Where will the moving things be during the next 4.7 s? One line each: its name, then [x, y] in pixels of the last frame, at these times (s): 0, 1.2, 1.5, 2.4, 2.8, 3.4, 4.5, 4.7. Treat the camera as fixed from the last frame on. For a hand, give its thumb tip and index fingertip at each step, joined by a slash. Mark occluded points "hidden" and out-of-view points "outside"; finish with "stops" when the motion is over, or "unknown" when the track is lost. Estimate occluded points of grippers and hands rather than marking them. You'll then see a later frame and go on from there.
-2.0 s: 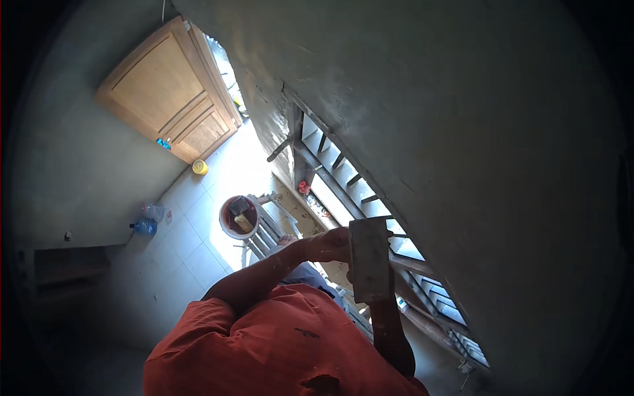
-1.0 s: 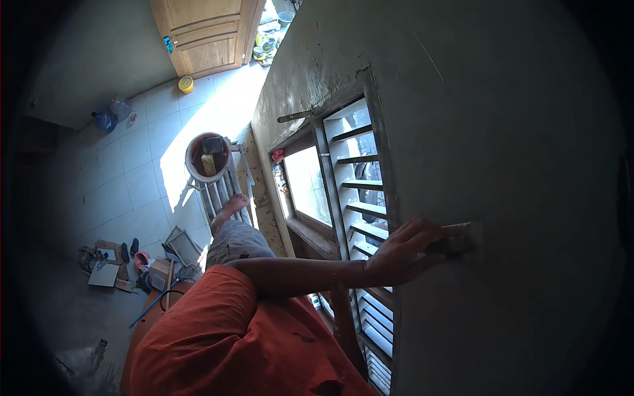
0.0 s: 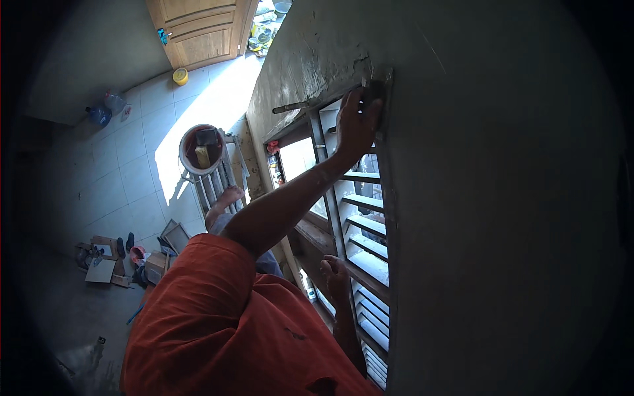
rectangular plastering trowel: [378, 102] [380, 200] [415, 329] [409, 243] [369, 98] [369, 88] [388, 213] [387, 236]
left hand: [378, 106]/[367, 96] [381, 204]/[370, 192] [407, 330]/[413, 311] [401, 259]/[404, 231] [361, 102]/[353, 85] [364, 90]/[361, 74] [381, 214]/[378, 191] [382, 238]/[380, 214]
right hand: [323, 263]/[325, 258] [315, 287]/[317, 280] [307, 288]/[311, 283] [314, 280]/[317, 275] [311, 282]/[313, 277] [314, 277]/[316, 271] [312, 284]/[314, 278] [312, 285]/[316, 280]

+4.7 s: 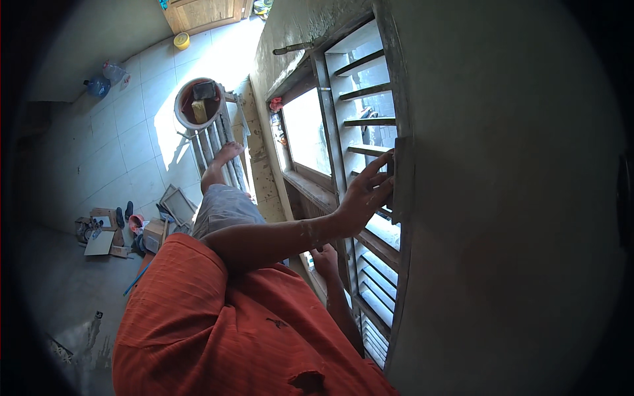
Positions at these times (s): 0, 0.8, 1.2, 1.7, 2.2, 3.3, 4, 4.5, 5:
rectangular plastering trowel: [400, 181] [377, 288] [364, 128] [474, 205] [477, 146] [378, 22] [405, 95] [452, 299] [434, 263]
left hand: [394, 181]/[392, 155] [369, 285]/[379, 275] [366, 140]/[367, 126] [458, 215]/[460, 186] [462, 166]/[457, 138] [384, 19]/[372, 16] [411, 99]/[397, 84] [439, 303]/[450, 277] [427, 276]/[426, 254]
right hand: [310, 245]/[315, 240] [305, 240]/[309, 234] [311, 242]/[314, 236] [310, 245]/[313, 240] [317, 241]/[320, 236] [319, 237]/[322, 232] [321, 240]/[324, 235] [320, 256]/[326, 249] [315, 259]/[322, 251]

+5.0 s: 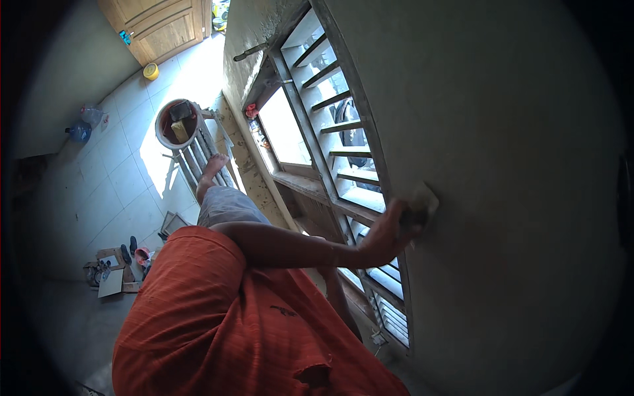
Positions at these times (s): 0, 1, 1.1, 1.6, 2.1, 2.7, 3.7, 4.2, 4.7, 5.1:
rectangular plastering trowel: [417, 214] [356, 265] [355, 254] [385, 236] [353, 96] [314, 274] [294, 308] [274, 315] [300, 340] [365, 344]
left hand: [414, 228]/[407, 207] [359, 249]/[365, 247] [350, 231]/[351, 231] [232, 97]/[228, 97] [236, 77]/[238, 74] [326, 240]/[337, 240] [384, 274]/[392, 257] [379, 280]/[392, 259] [377, 284]/[388, 259] [377, 274]/[385, 257]
right hand: [309, 245]/[314, 237] [343, 273]/[346, 251] [349, 263]/[355, 246] [383, 229]/[379, 231] [338, 105]/[353, 111] [315, 276]/[313, 273] [294, 312]/[290, 311] [277, 318]/[274, 316] [301, 343]/[299, 343] [365, 346]/[365, 343]

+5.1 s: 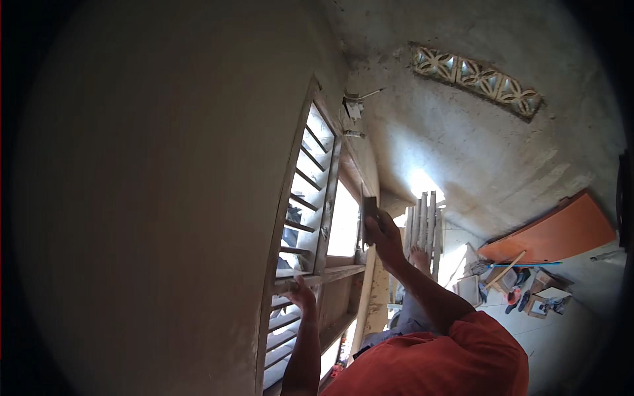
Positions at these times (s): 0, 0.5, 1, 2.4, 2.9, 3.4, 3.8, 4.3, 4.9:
rectangular plastering trowel: [368, 219] [319, 101] [302, 133] [272, 208] [273, 243] [257, 290] [320, 152] [315, 95] [308, 114]
left hand: [297, 276]/[279, 284] [290, 297]/[286, 301] [289, 300]/[285, 304] [295, 284]/[299, 293] [305, 278]/[297, 283] [343, 316]/[320, 305] [363, 340]/[356, 332] [356, 332]/[350, 328] [357, 331]/[352, 327]
right hand: [370, 222]/[367, 212] [319, 102]/[324, 108] [299, 142]/[308, 134] [275, 227]/[283, 214] [272, 268]/[280, 255] [271, 303]/[272, 289] [327, 159]/[331, 147] [325, 99]/[322, 89] [318, 118]/[314, 108]

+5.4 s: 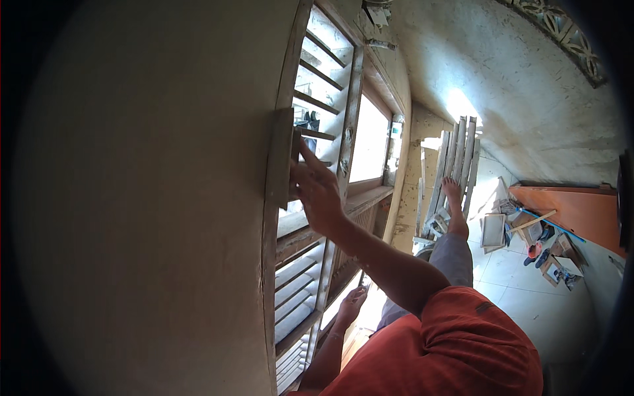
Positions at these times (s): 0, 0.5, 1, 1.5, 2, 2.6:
rectangular plastering trowel: [282, 158] [296, 313] [321, 211] [353, 290] [344, 310] [330, 334]
left hand: [367, 296]/[361, 288] [362, 303]/[359, 298] [362, 301]/[360, 295] [381, 299]/[375, 291] [380, 310]/[368, 301] [313, 350]/[310, 354]
right hand: [293, 164]/[297, 142] [306, 311]/[295, 288] [331, 226]/[328, 205] [363, 295]/[353, 283] [347, 310]/[344, 304] [326, 334]/[329, 333]

